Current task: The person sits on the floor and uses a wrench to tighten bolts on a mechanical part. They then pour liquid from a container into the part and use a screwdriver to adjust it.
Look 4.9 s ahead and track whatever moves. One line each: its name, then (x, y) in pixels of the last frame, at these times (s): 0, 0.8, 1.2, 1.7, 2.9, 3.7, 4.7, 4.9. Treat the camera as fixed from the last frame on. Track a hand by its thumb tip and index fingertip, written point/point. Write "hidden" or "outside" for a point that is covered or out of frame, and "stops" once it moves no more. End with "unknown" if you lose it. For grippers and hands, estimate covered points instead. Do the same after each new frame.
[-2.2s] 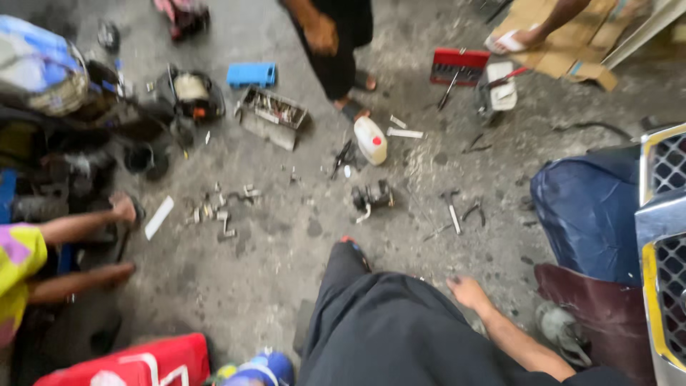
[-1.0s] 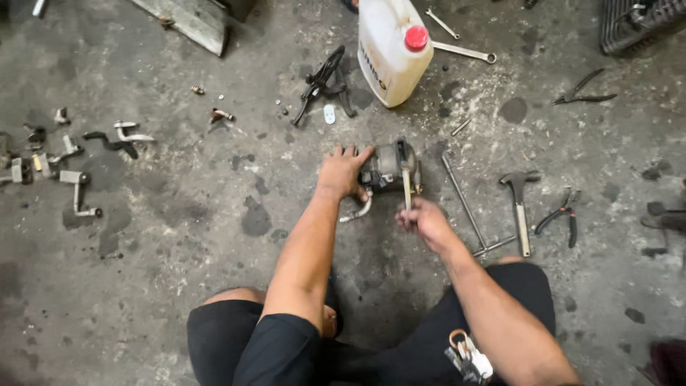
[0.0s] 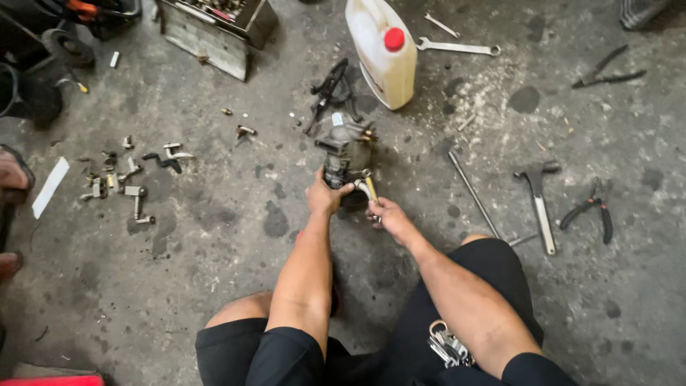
grey metal compressor: (345, 150) (324, 163) (328, 171) (364, 184) (370, 190) (366, 165) (371, 182) (363, 186)
silver combination wrench: (372, 193) (337, 191) (408, 164) (385, 157) (369, 160) hidden (369, 150) (351, 148)
left hand: (352, 188)/(321, 169) (337, 166)/(313, 170) (336, 195)/(314, 178) (353, 199)/(350, 180) (347, 140)/(344, 144) (338, 140)/(339, 140) (338, 142)/(340, 141) (332, 143)/(338, 148)
right hand: (372, 204)/(368, 209) (339, 195)/(338, 197) (401, 170)/(397, 177) (391, 165)/(395, 172) (367, 163)/(372, 161) (335, 193)/(344, 195) (377, 147)/(384, 142) (359, 185)/(362, 179)

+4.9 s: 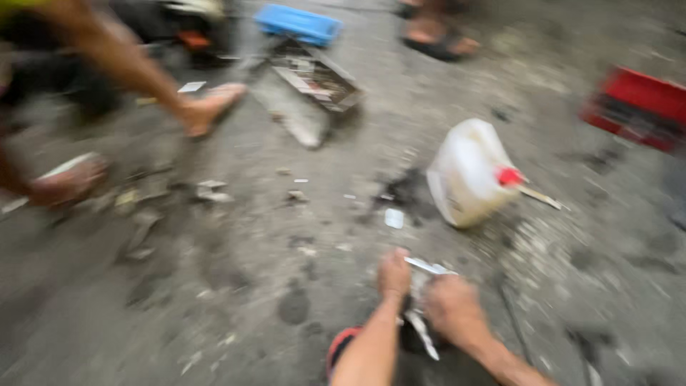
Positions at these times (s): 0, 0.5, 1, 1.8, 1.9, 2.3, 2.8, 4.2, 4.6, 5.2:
grey metal compressor: (418, 306) (434, 309) (427, 315) (433, 317) (429, 317) (427, 321) (430, 315) (433, 312) (439, 298) (446, 310)
silver combination wrench: (429, 267) (449, 276) (447, 276) (445, 268) (418, 249) (384, 266) (428, 253) hidden (404, 251) (421, 269)
left hand: (402, 249)/(402, 254) (417, 255)/(415, 253) (413, 258)/(411, 256) (412, 259)/(409, 254) (413, 265)/(411, 263) (414, 268)/(402, 266) (411, 260)/(407, 257) (410, 255)/(397, 251) (423, 263)/(413, 256) (427, 270)/(421, 263)
right hand: (427, 311)/(431, 305) (455, 342)/(459, 333) (443, 312)/(449, 310) (485, 270)/(479, 270) (416, 210)/(411, 211) (348, 266)/(351, 254) (440, 233)/(445, 224) (384, 217)/(387, 216) (366, 225)/(377, 220) (402, 235)/(400, 229)

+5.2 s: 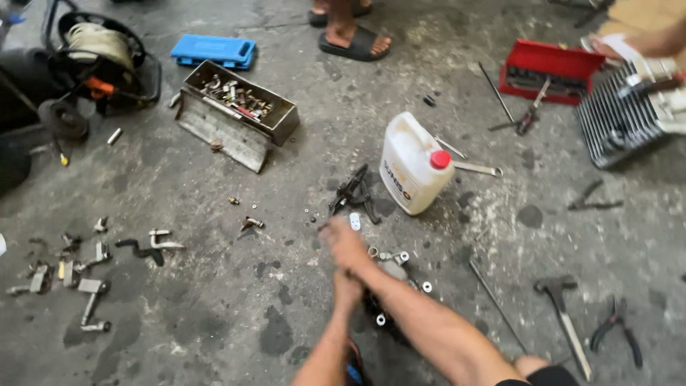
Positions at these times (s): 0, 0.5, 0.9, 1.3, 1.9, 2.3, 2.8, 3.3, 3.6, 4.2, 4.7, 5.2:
grey metal compressor: (392, 292) (377, 304) (375, 293) (377, 294) (385, 301) (380, 302) (379, 299) (377, 295) (376, 296) (377, 293) (381, 294) (386, 297)
silver combination wrench: (359, 261) (378, 272) (371, 278) (372, 275) (352, 247) (361, 248) (371, 250) (381, 252) (386, 255) (386, 253) (388, 254) (364, 238)
left hand: (365, 261)/(360, 256) (355, 256)/(352, 254) (352, 254)/(346, 247) (352, 256)/(349, 257) (360, 263)/(351, 259) (366, 267)/(359, 260) (365, 263)/(359, 255) (353, 255)/(353, 254) (354, 255)/(353, 252) (354, 252)/(357, 250) (357, 255)/(359, 252) (359, 259)/(354, 256)
right hand: (332, 236)/(329, 231) (398, 271)/(396, 272) (386, 290)/(386, 293) (386, 289)/(386, 291) (341, 227)/(338, 223) (306, 266)/(294, 262) (324, 261)/(296, 246) (395, 240)/(396, 239) (399, 257)/(394, 255) (401, 247)/(397, 248) (402, 246)/(399, 247) (362, 220)/(364, 213)

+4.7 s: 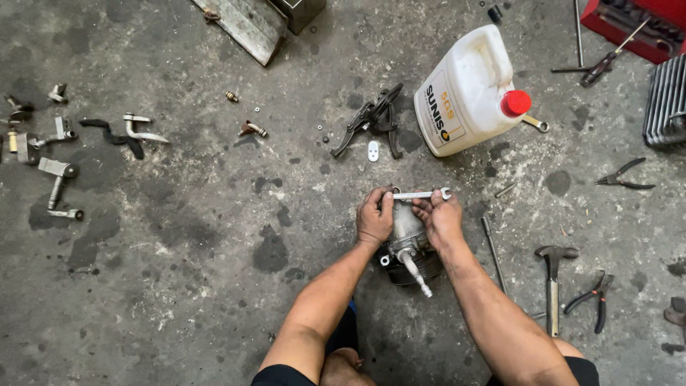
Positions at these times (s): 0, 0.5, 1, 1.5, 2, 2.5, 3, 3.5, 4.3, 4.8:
silver combination wrench: (419, 195) (395, 173) (387, 179) (416, 203) (412, 188) (408, 172) (415, 200) (414, 194) (412, 184) (373, 220)
left hand: (389, 194)/(390, 190) (389, 198)/(383, 193) (388, 196)/(383, 193) (396, 192)/(387, 189) (394, 193)/(387, 188) (391, 186)/(381, 184) (392, 181)/(383, 184) (395, 198)/(386, 193) (393, 198)/(385, 194) (320, 202)/(316, 194)
right hand: (437, 190)/(433, 190) (398, 153)/(400, 143) (384, 144)/(390, 131) (442, 209)/(438, 210) (353, 158)/(355, 145) (423, 138)/(422, 136) (438, 203)/(433, 209) (338, 171)/(336, 158) (424, 168)/(430, 172) (384, 258)/(391, 245)

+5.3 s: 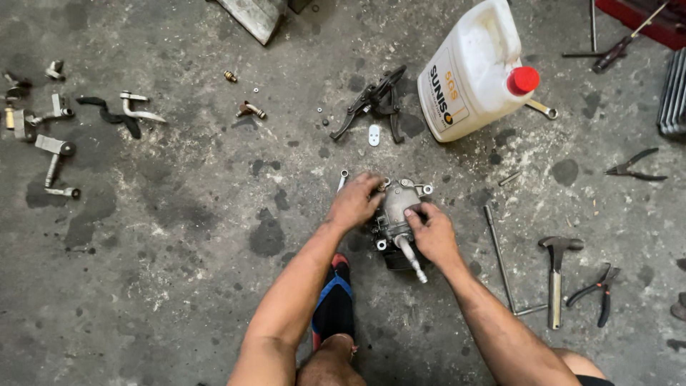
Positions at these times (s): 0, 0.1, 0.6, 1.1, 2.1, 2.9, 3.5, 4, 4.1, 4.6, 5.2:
silver combination wrench: (341, 184) (341, 184) (341, 184) (340, 204) (429, 260) (422, 283) (423, 271) (421, 264) (421, 264) (432, 256) (423, 273)
left hand: (383, 193)/(382, 175) (381, 185)/(373, 173) (354, 202)/(360, 191) (340, 211)/(323, 194) (403, 221)/(390, 196) (428, 248)/(394, 207) (433, 276)/(403, 232) (429, 276)/(411, 234) (429, 276)/(411, 236) (425, 279)/(406, 236) (421, 268)/(404, 229)
right hand: (409, 212)/(413, 210) (410, 214)/(414, 211) (409, 218)/(413, 214) (429, 235)/(430, 233) (432, 264)/(434, 260) (425, 270)/(442, 251) (423, 276)/(441, 248) (419, 282)/(446, 245) (419, 279)/(444, 243) (436, 274)/(424, 243) (448, 207)/(444, 197)

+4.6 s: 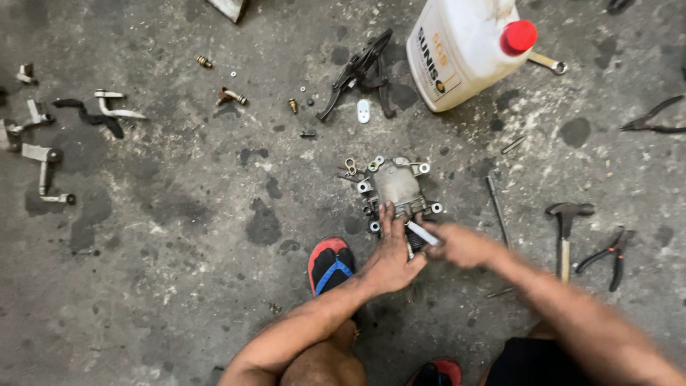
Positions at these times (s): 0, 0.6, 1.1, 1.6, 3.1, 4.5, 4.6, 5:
silver combination wrench: (423, 234) (419, 249) (416, 263) (435, 214) (420, 242) (441, 260) (437, 262) (439, 255)
left hand: (420, 256)/(399, 214) (415, 246)/(396, 207) (413, 216)/(406, 213) (408, 220)/(405, 215) (410, 219)/(406, 216) (402, 221)/(397, 209) stops
right hand: (432, 249)/(419, 219) (440, 180)/(436, 170) (423, 253)/(414, 249) (445, 219)/(439, 211) (422, 253)/(427, 237) (463, 274)/(449, 260) (461, 272)/(447, 257) (461, 266)/(447, 247)

